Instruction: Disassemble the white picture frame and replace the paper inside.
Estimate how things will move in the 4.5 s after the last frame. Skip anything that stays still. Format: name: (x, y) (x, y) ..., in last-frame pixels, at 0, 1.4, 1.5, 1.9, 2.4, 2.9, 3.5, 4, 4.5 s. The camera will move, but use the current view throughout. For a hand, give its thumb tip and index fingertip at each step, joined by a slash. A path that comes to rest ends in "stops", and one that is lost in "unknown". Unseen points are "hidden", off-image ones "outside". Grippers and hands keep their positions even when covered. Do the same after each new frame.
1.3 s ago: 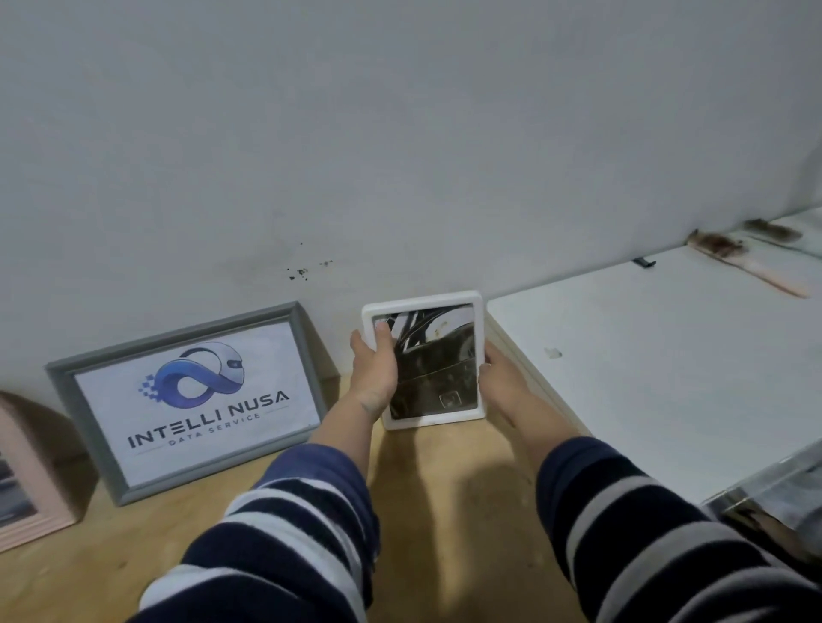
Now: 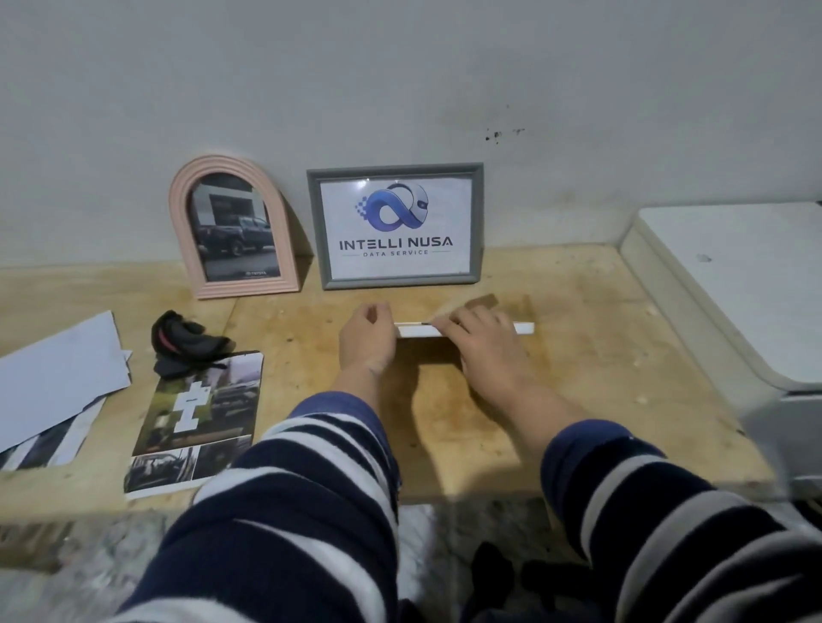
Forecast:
white picture frame: (450, 330) (446, 365) stops
brown backing board with stand: (460, 317) (446, 365) stops
left hand: (382, 301)/(385, 309) (429, 404)/(371, 350) (430, 404)/(371, 350) (425, 400)/(370, 350) (424, 401)/(372, 350) (428, 404)/(371, 351) stops
right hand: (470, 354)/(438, 323) (404, 338)/(381, 315) (403, 336)/(380, 318) (396, 334)/(383, 327) (386, 329)/(385, 331) (395, 338)/(385, 329) (392, 331)/(381, 325) (386, 331)/(378, 328) (398, 326)/(379, 325)

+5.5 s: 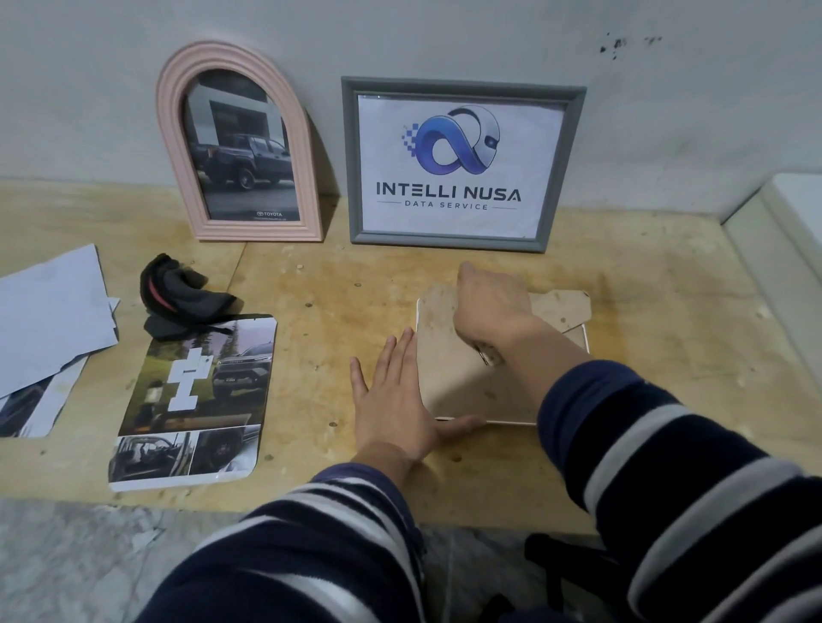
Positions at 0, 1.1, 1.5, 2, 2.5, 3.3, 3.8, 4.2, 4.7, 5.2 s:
brown backing board with stand: (503, 355) (503, 359) (504, 356) (500, 353) (494, 351) (615, 318) (664, 340) (661, 345) (661, 333) (661, 333)
left hand: (487, 411)/(410, 326) (484, 410)/(413, 327) (486, 411)/(413, 329) (485, 407)/(412, 328) (484, 405)/(410, 328) (577, 324)/(529, 299) (656, 342)/(646, 311) (644, 372)/(640, 340) (512, 343)/(483, 297) (477, 378)/(428, 307)
right hand: (476, 303)/(468, 281) (555, 314)/(534, 291) (553, 301)/(537, 293) (548, 318)/(525, 285) (575, 322)/(583, 323) (713, 376)/(740, 355) (722, 398)/(721, 400) (714, 416)/(733, 422) (587, 361)/(589, 329) (542, 336)/(566, 313)

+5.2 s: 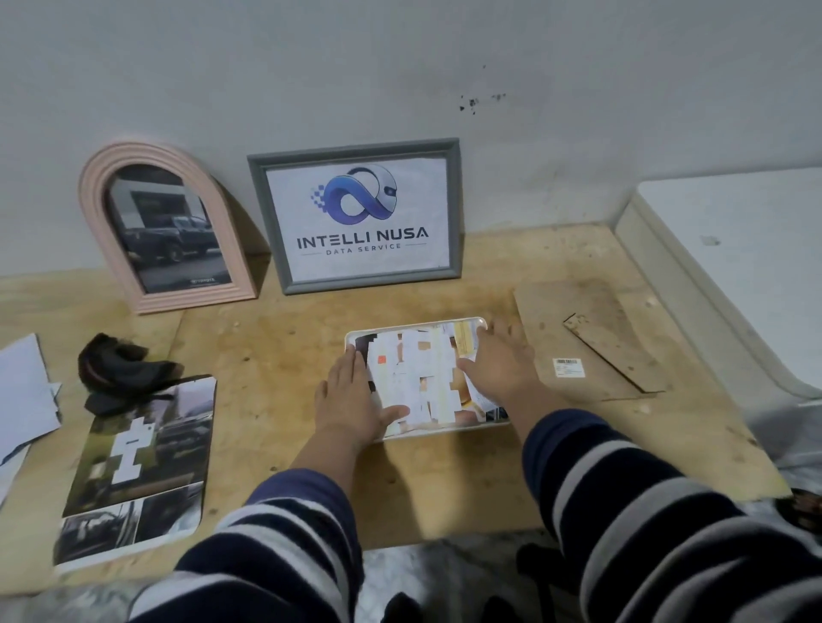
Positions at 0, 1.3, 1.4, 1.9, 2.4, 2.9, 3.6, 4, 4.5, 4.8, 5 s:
printed paper with white and orange patches: (425, 376) (253, 379) (212, 391) (3, 449) outside outside stops
car brochure sheet: (139, 469) (139, 469) (139, 469) (139, 469) (139, 469) (150, 468) (215, 413) (291, 349) (427, 383) stops
left hand: (405, 402)/(354, 345) (171, 431)/(147, 423) (114, 451)/(100, 443) outside outside (71, 456)/(77, 429) (156, 417)/(170, 416) (259, 375)/(227, 372) (387, 402)/(348, 371) (397, 419)/(353, 380) (396, 415)/(360, 381)
right hand: (459, 354)/(480, 329) (307, 355)/(311, 321) (278, 368)/(282, 324) (67, 400)/(45, 388) (9, 425)/(19, 388) (179, 439)/(175, 417) (264, 403)/(285, 376) (359, 366)/(397, 338) (498, 376)/(492, 343) (493, 390)/(488, 366) (479, 388)/(490, 354)

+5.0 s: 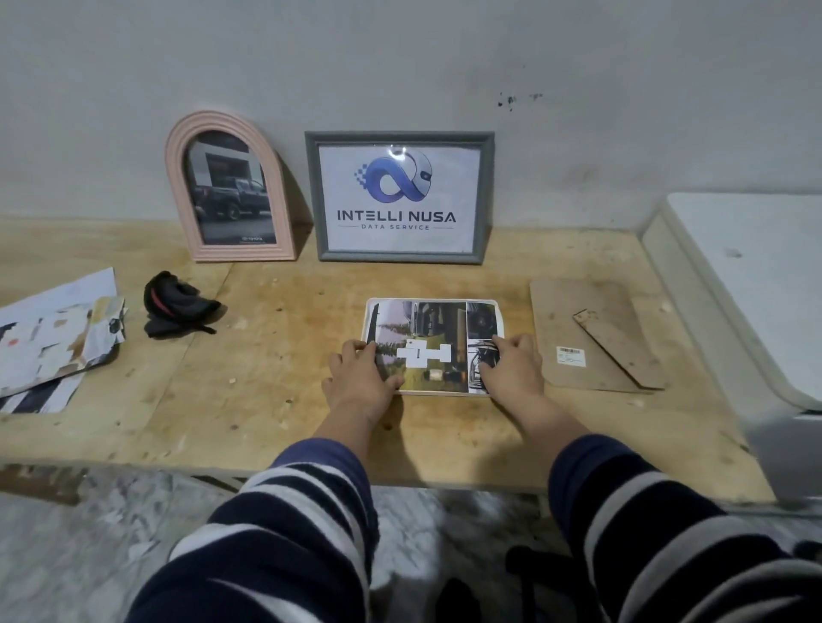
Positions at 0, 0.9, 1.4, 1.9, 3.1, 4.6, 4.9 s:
brown backing board with stand: (593, 334) (579, 337) (568, 348) (558, 353) (433, 326) (431, 342) (430, 342)
car brochure sheet: (434, 346) (439, 320) (439, 320) (439, 320) hidden hidden hidden
left hand: (402, 371)/(375, 338) (517, 331)/(515, 308) (554, 298)/(545, 275) (555, 279)/(530, 278) (383, 362)/(359, 344) (413, 396)/(367, 335) (409, 394)/(374, 340)
right hand: (482, 360)/(498, 333) (609, 375)/(636, 348) (606, 381)/(626, 359) (606, 385)/(623, 366) (506, 367)/(504, 311) (501, 392)/(485, 354) (502, 389)/(484, 357)

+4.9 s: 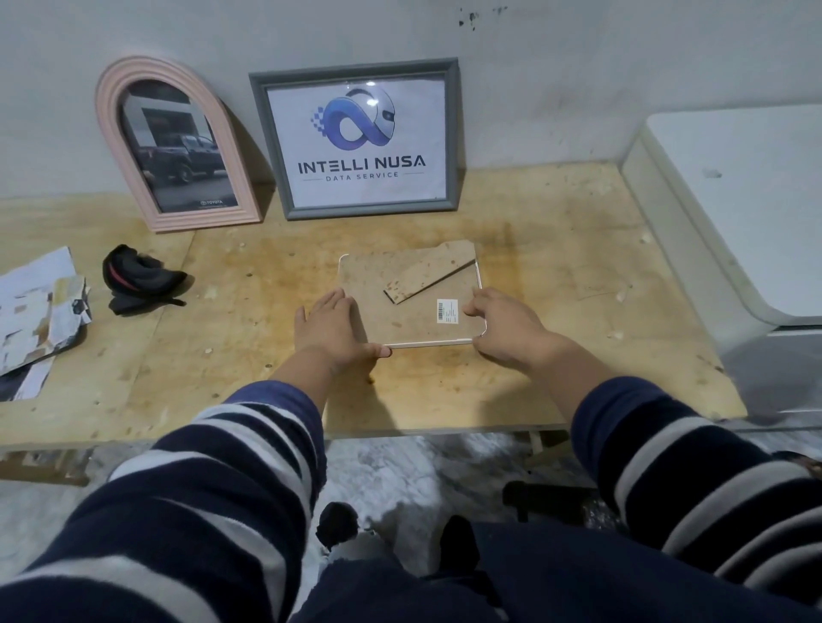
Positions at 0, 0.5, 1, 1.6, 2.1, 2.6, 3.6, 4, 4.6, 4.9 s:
left hand: (390, 348)/(350, 297) (388, 348)/(356, 303) (398, 315)/(369, 265) (424, 330)/(413, 252) (424, 326)/(415, 256) (419, 315)/(395, 242) (386, 321)/(363, 255) (383, 319)/(360, 254) (375, 315)/(344, 273) (372, 314)/(343, 280)
right hand: (483, 335)/(464, 304) (477, 343)/(469, 286) (476, 298)/(472, 265) (482, 277)/(465, 267) (476, 276)/(468, 276) (478, 276)/(487, 242) (398, 289)/(390, 258) (404, 287)/(390, 253) (399, 362)/(401, 341) (413, 366)/(404, 345)

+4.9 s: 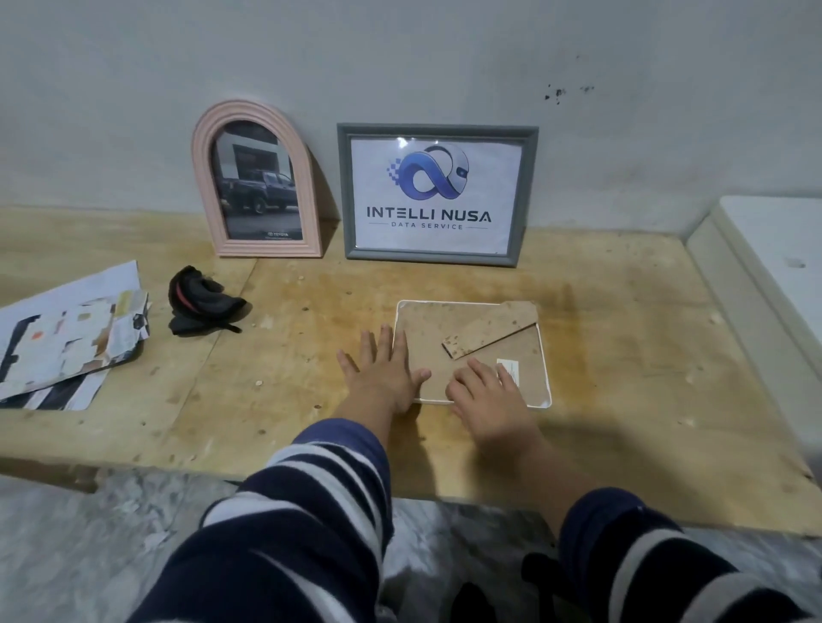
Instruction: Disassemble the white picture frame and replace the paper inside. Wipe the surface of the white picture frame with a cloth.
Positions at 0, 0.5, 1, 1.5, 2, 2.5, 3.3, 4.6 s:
white picture frame: (471, 353) (477, 354) (504, 316) (473, 282) (447, 334) (437, 335) (422, 326) (422, 326)
brown backing board with stand: (471, 353) (477, 353) (504, 307) hidden hidden hidden hidden hidden
car brochure sheet: hidden hidden hidden (472, 280) (447, 333) (437, 335) (429, 324) (429, 324)
black cloth with red stripe: (203, 302) (203, 302) (203, 302) (203, 302) (203, 302) (203, 302) (203, 302) (317, 284)
left hand: (427, 365)/(400, 325) (422, 329)/(405, 355) (380, 253)/(411, 286) (382, 255)/(407, 294) (390, 297)/(404, 346) (384, 301)/(377, 312) (240, 363)/(237, 341) (238, 365)/(235, 347)
right hand: (463, 425)/(457, 401) (453, 403)/(443, 362) (479, 346)/(467, 309) (530, 234)/(514, 240) (501, 302)/(481, 302) (466, 313)/(460, 305) (287, 324)/(274, 303) (317, 259)/(305, 253)

